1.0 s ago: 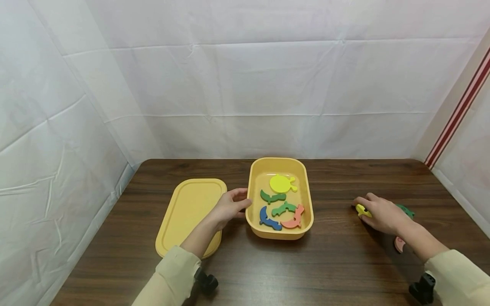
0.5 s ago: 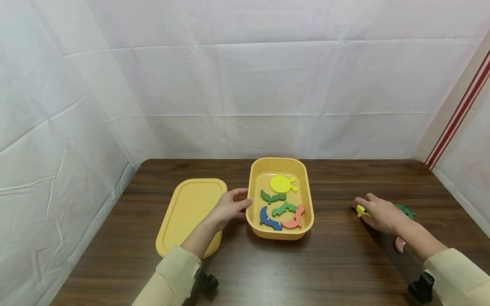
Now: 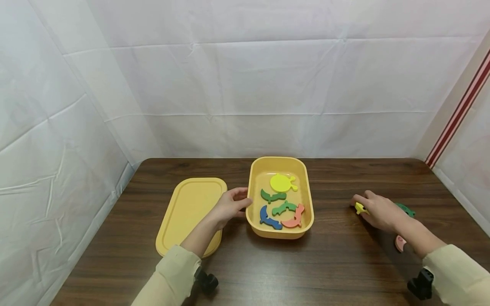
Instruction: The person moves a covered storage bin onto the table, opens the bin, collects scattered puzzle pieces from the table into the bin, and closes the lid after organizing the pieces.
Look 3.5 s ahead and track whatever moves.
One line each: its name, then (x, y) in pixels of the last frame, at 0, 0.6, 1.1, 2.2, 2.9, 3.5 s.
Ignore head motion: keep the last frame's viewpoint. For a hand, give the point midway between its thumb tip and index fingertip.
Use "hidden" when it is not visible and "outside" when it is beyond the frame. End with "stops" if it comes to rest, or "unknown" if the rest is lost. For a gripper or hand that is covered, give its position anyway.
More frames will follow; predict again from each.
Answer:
yellow curved puzzle piece: (361, 208) (358, 203) (357, 196) (345, 187) (335, 184) hidden
right hand: (346, 207) (345, 202) (344, 194) (331, 188) (322, 184) unknown

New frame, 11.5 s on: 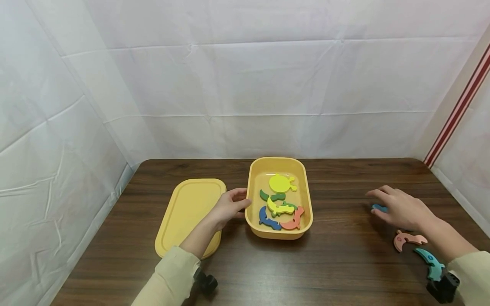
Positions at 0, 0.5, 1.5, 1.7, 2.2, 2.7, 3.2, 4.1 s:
light blue curved puzzle piece: (381, 208) (381, 208) (383, 211) (381, 211) (379, 211) (378, 211) (376, 206) (370, 193)
right hand: (359, 201) (367, 205) (369, 209) (369, 210) (368, 209) (367, 209) (365, 205) (360, 193)

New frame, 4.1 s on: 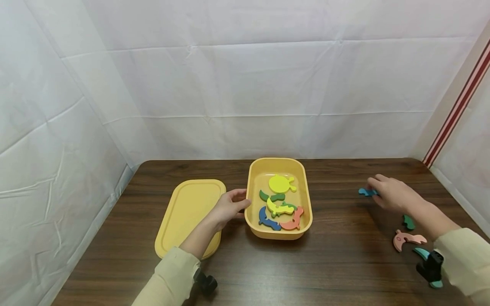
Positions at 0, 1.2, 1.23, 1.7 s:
light blue curved puzzle piece: (369, 193) (346, 183) (345, 183) (334, 176)
right hand: (359, 193) (338, 183) (337, 183) (327, 177)

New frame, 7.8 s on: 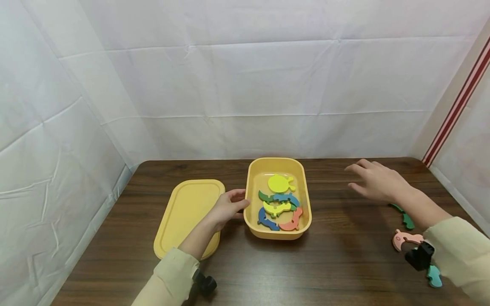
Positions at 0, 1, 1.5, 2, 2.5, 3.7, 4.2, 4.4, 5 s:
dark green curved puzzle piece: (406, 217) (406, 217) (406, 217) (406, 217) (400, 208) (395, 208) (393, 207) (391, 205) (383, 195)
right hand: (338, 177) (368, 188) (376, 195) (381, 203) (384, 205) (383, 207) (380, 205) (378, 203) (368, 195)

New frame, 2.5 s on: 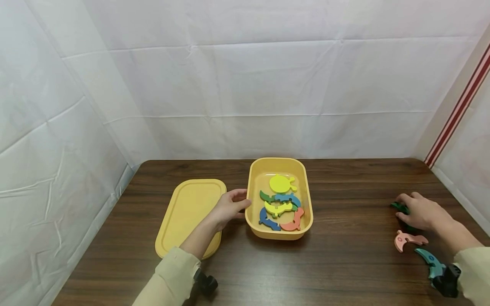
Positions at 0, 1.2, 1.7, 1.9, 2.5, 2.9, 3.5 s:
dark green curved puzzle piece: (402, 208) (397, 209) (395, 207) (393, 205) (386, 196) (379, 190) (368, 183)
right hand: (385, 206) (384, 207) (382, 206) (380, 204) (370, 195) (364, 190) (353, 183)

